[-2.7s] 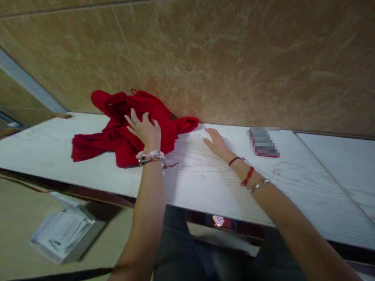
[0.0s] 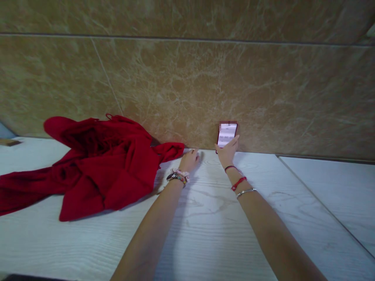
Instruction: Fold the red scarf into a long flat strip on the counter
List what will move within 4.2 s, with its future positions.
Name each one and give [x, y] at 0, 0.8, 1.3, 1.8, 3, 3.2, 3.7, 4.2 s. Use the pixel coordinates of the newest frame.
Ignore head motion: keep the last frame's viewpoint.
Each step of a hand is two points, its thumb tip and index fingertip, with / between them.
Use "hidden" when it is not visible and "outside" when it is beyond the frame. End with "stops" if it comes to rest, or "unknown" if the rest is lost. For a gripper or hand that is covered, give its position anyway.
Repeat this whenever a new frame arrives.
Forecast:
red fringed scarf: [117, 180] [126, 178] [142, 177] [210, 187] [277, 171] [253, 184] [242, 186] [233, 182]
heaped red scarf: [85, 152] [85, 152] [85, 152] [96, 166] [111, 167] [110, 164] [107, 168] [111, 168]
left hand: [197, 157]/[199, 150] [117, 161]/[114, 152] [111, 164]/[109, 153] [146, 172]/[148, 157] [154, 179]/[162, 167] [142, 176]/[155, 168] [159, 166]/[163, 165] [201, 181]/[205, 173]
right hand: [216, 145]/[238, 135] [150, 169]/[153, 160] [201, 161]/[202, 157] [282, 163]/[277, 156] [303, 155]/[295, 148] [261, 181]/[252, 171] [240, 191]/[234, 176] [253, 170]/[250, 168]

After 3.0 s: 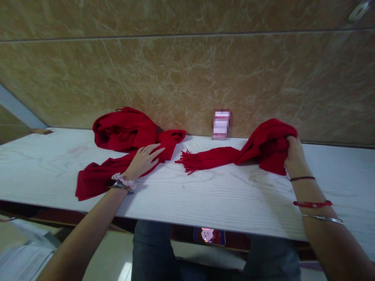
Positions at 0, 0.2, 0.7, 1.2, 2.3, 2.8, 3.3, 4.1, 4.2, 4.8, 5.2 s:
red fringed scarf: [258, 150] [234, 158] [228, 161] [220, 158] [216, 160] [218, 158] [216, 161] [215, 161] [215, 161] [218, 159] [217, 157]
left hand: [158, 158]/[164, 149] [149, 155]/[159, 150] [161, 148]/[165, 147] [196, 160]/[201, 154] [192, 155]/[195, 145] [191, 153]/[196, 144] [209, 163]/[213, 158] [209, 165]/[214, 164] [210, 165]/[213, 163] [205, 161]/[208, 163] [192, 150]/[194, 151]
right hand: [283, 136]/[277, 131] [243, 158]/[239, 151] [228, 167]/[224, 156] [240, 150]/[237, 149] [229, 162]/[223, 160] [231, 157]/[230, 159] [226, 162]/[228, 163] [223, 163]/[224, 165] [222, 163]/[223, 165] [247, 145]/[245, 147] unknown

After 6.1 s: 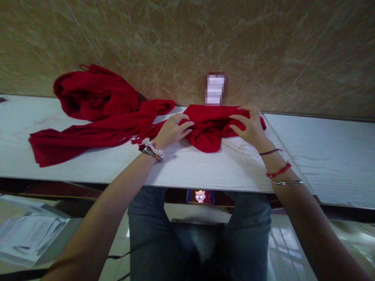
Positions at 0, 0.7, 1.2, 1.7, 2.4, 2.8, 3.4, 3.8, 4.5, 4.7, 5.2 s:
left hand: [190, 130]/[193, 125] [190, 128]/[192, 126] [181, 118]/[182, 117] [159, 110]/[161, 110] [191, 127]/[198, 121] [191, 126]/[197, 121] [197, 132]/[202, 127] [194, 127]/[202, 121] [194, 132]/[203, 129] [198, 134]/[203, 130] [183, 118]/[187, 117]
right hand: [231, 125]/[229, 118] [226, 131]/[222, 131] [240, 116]/[238, 116] [258, 107]/[254, 111] [231, 126]/[229, 118] [233, 127]/[230, 126] [239, 114]/[234, 114] [240, 113]/[236, 113] [238, 123]/[233, 111] [226, 131]/[220, 123] [237, 117]/[234, 119]

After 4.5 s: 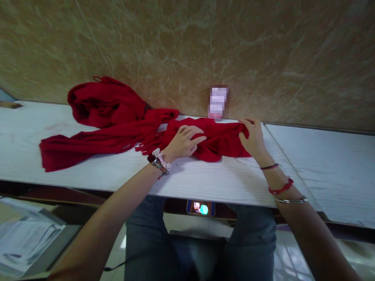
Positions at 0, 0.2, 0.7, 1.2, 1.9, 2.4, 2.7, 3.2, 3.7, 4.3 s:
left hand: [197, 141]/[206, 138] [201, 143]/[206, 140] [187, 127]/[190, 127] [186, 131]/[194, 128] [198, 138]/[204, 139] [175, 118]/[178, 119] [195, 137]/[203, 134] [199, 137]/[202, 137] [173, 115]/[174, 117] [200, 143]/[203, 137]
right hand: [240, 133]/[236, 121] [228, 141]/[223, 133] [240, 128]/[237, 129] [243, 135]/[236, 129] [228, 139]/[227, 142] [249, 123]/[246, 122] [239, 130]/[232, 128] [228, 142]/[226, 136] unknown

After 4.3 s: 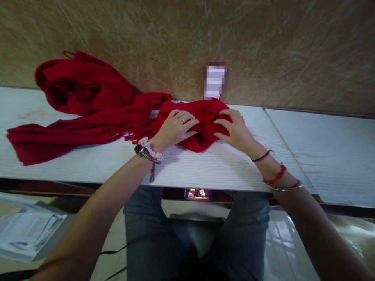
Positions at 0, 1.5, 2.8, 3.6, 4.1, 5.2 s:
left hand: [195, 129]/[199, 123] [196, 128]/[200, 125] [192, 126]/[197, 126] [193, 126]/[196, 126] [190, 118]/[191, 120] [201, 133]/[208, 131]
right hand: [214, 133]/[212, 125] [222, 127]/[218, 124] [219, 131]/[214, 117] [218, 128]/[213, 120] [223, 121]/[220, 122] [229, 122]/[223, 119]

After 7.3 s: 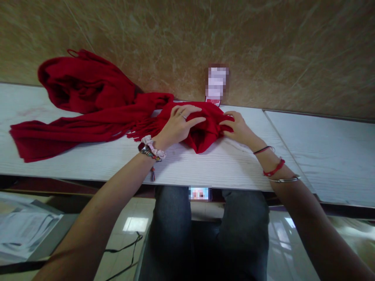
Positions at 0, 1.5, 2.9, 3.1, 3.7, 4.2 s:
red fringed scarf: [195, 126] [195, 122] [194, 122] [195, 122] [195, 117] [194, 121]
left hand: [190, 123]/[203, 119] [200, 130]/[201, 127] [201, 139]/[199, 129] [202, 135]/[199, 130] [179, 113]/[182, 113] [198, 132]/[206, 128]
right hand: [222, 130]/[219, 126] [220, 132]/[216, 132] [218, 137]/[216, 131] [218, 138]/[218, 138] [229, 121]/[229, 122] [220, 129]/[218, 126]

